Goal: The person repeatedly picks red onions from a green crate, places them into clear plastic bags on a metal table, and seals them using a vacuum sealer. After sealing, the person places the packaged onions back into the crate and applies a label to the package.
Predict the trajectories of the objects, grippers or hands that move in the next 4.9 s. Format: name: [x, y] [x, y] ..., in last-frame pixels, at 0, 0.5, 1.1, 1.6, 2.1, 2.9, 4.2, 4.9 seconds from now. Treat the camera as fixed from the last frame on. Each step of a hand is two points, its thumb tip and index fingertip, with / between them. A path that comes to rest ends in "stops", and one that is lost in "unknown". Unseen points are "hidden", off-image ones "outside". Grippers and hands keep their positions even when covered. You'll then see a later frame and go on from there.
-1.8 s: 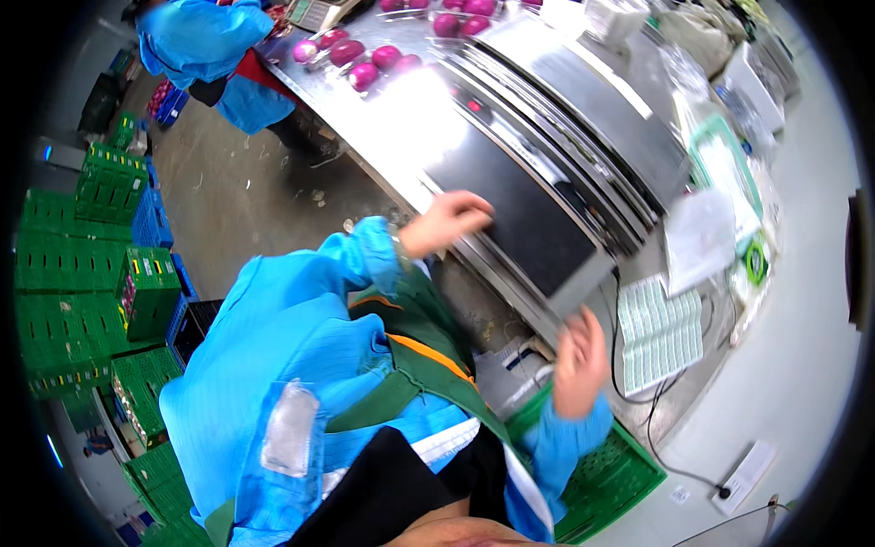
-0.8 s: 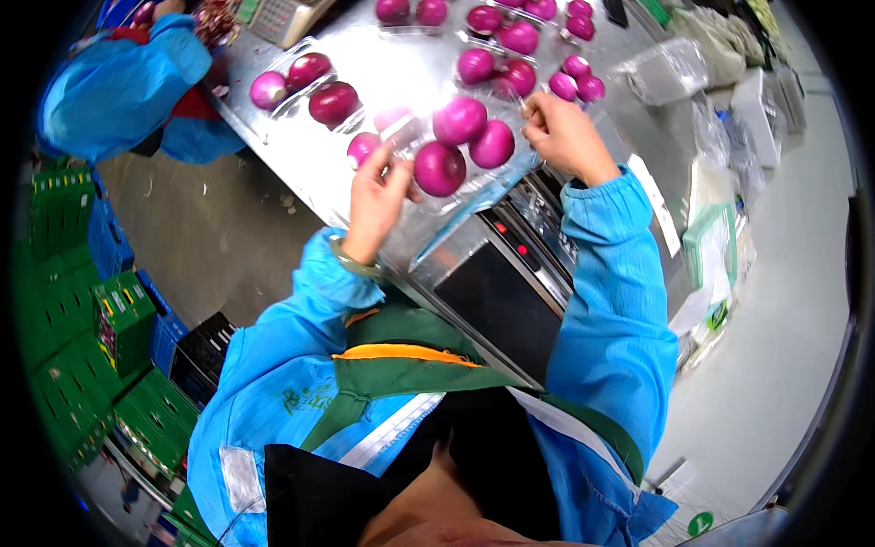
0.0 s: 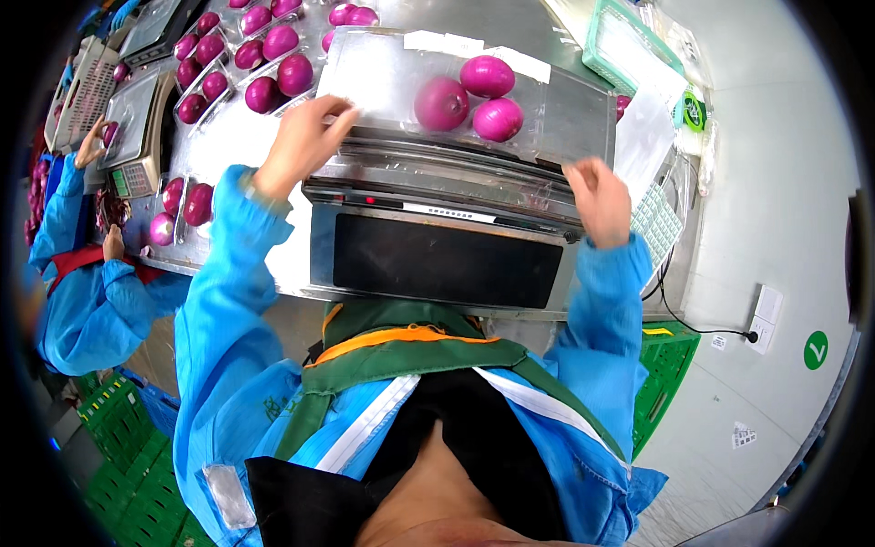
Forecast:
clear tray of three red onions: [474, 100] [474, 100] [478, 113] [440, 253] [423, 296] [462, 363] hidden hidden
sheet of clear wrapping film: [458, 167] [455, 217] [473, 104] [440, 246] [424, 293] [455, 356] hidden hidden
left hand: [354, 117]/[349, 108] [337, 225]/[344, 197] [432, 76]/[446, 71] [392, 223]/[405, 237] [315, 279]/[332, 293] [412, 342]/[428, 320] [478, 306]/[474, 290] [257, 239]/[241, 230]
right hand: [566, 169]/[576, 165] [597, 215]/[589, 211] [534, 106]/[520, 100] [492, 250]/[476, 253] [525, 283]/[510, 297] [475, 324]/[455, 307] [694, 327]/[698, 324] [261, 154]/[250, 146]

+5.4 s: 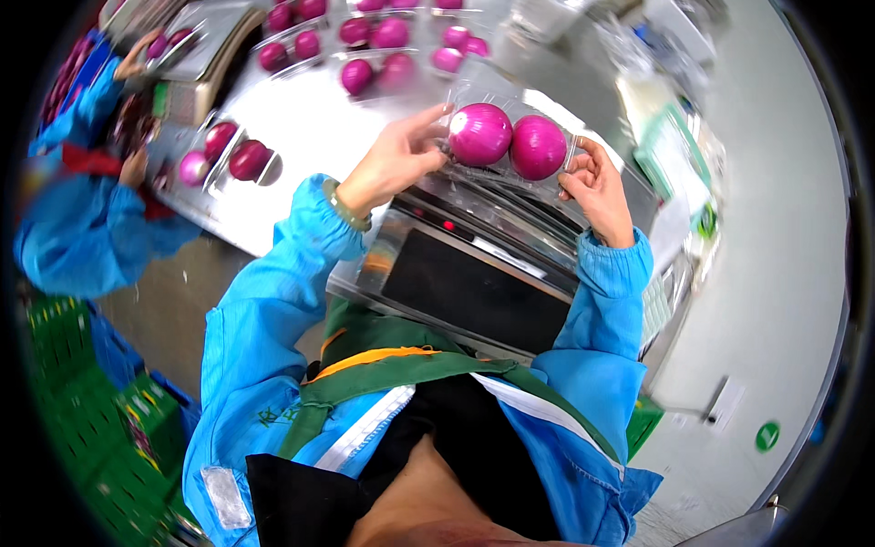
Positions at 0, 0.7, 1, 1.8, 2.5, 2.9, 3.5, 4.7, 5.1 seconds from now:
clear tray of two magenta onions: [509, 141] [570, 180] [570, 180] [570, 180] [570, 180] [570, 180] [570, 180] [478, 321] [456, 339]
sheet of clear wrapping film: hidden [530, 240] [529, 246] [537, 235] [537, 235] [532, 239] [664, 174] [483, 316] [458, 336]
left hand: [440, 161]/[449, 110] [446, 208]/[444, 172] [449, 221]/[447, 180] [535, 162]/[530, 161] [331, 273]/[347, 260] [465, 192]/[459, 175] [546, 64]/[561, 81] [402, 321]/[405, 333] [395, 323]/[397, 334]
right hand: [560, 177]/[568, 143] [590, 266]/[590, 260] [596, 270]/[606, 261] [607, 152]/[617, 127] [560, 175]/[572, 144] [580, 256]/[589, 253] [715, 198]/[713, 175] [537, 337]/[522, 342] [507, 352]/[498, 357]

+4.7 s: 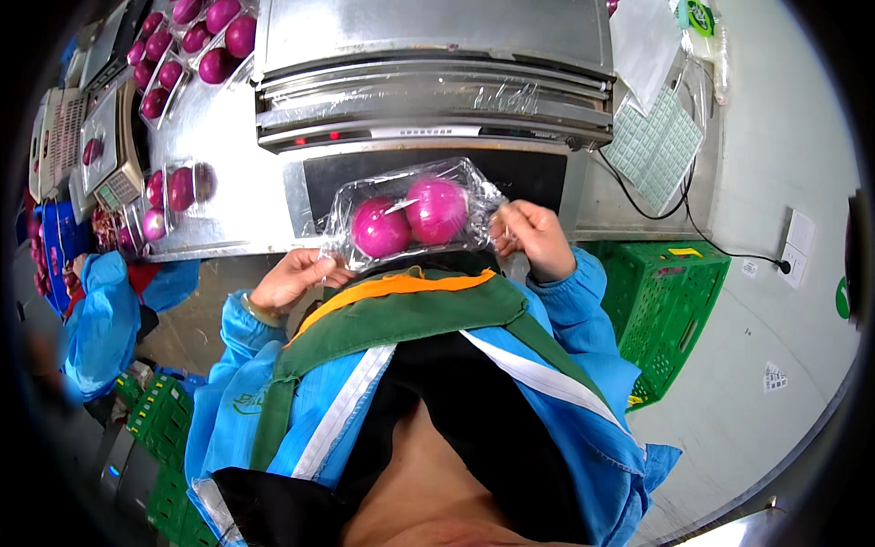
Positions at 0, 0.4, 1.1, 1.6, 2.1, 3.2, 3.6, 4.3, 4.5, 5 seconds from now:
clear tray of two magenta onions: [410, 219] [419, 243] [458, 307] [689, 211] [712, 194] hidden hidden [724, 207] stops
clear tray with one pale and one dark onion: [155, 208] [155, 208] [155, 208] [155, 208] [155, 208] [130, 197] [251, 17] outside outside [418, 4]
sheet of clear wrapping film: [413, 211] [419, 240] [463, 305] [689, 212] [712, 194] hidden hidden [724, 207] stops
left hand: [331, 255]/[347, 264] [349, 255]/[356, 265] [403, 326]/[429, 270] [616, 276]/[609, 223] [367, 199]/[367, 176] [133, 234]/[118, 234] [210, 70]/[190, 45] [383, 19]/outside [393, 33]/outside [373, 30]/outside
right hand: [501, 208]/[490, 220] [491, 234]/[484, 244] [489, 252]/[453, 248] [704, 236]/[694, 211] [716, 200]/[715, 205] [140, 150]/[135, 148] outside outside [450, 6]/outside [450, 18]/outside

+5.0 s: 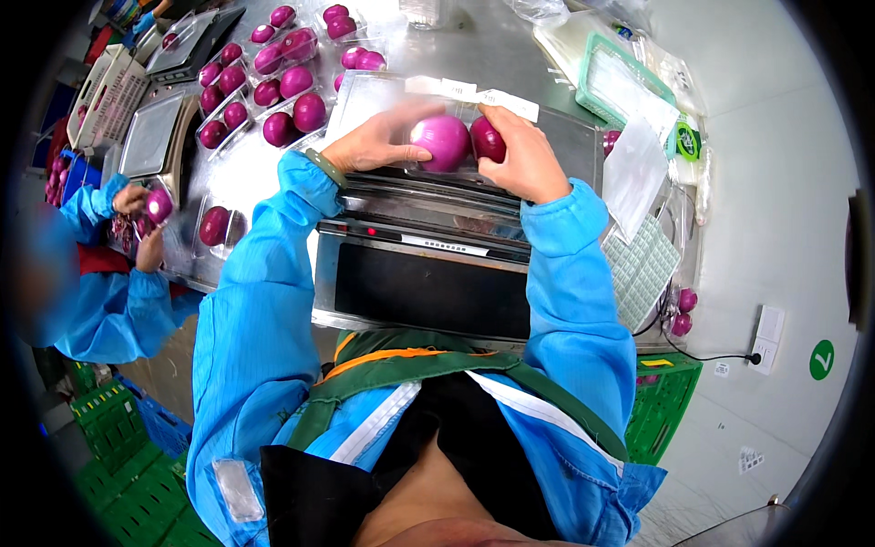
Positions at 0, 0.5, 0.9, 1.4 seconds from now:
left hand: [430, 157]/[442, 103] [410, 170]/[395, 137] [353, 190]/[345, 176] [354, 197]/[333, 178]
right hand: [486, 158]/[489, 107] [542, 169]/[553, 160] [543, 215]/[552, 217] [530, 212]/[526, 205]

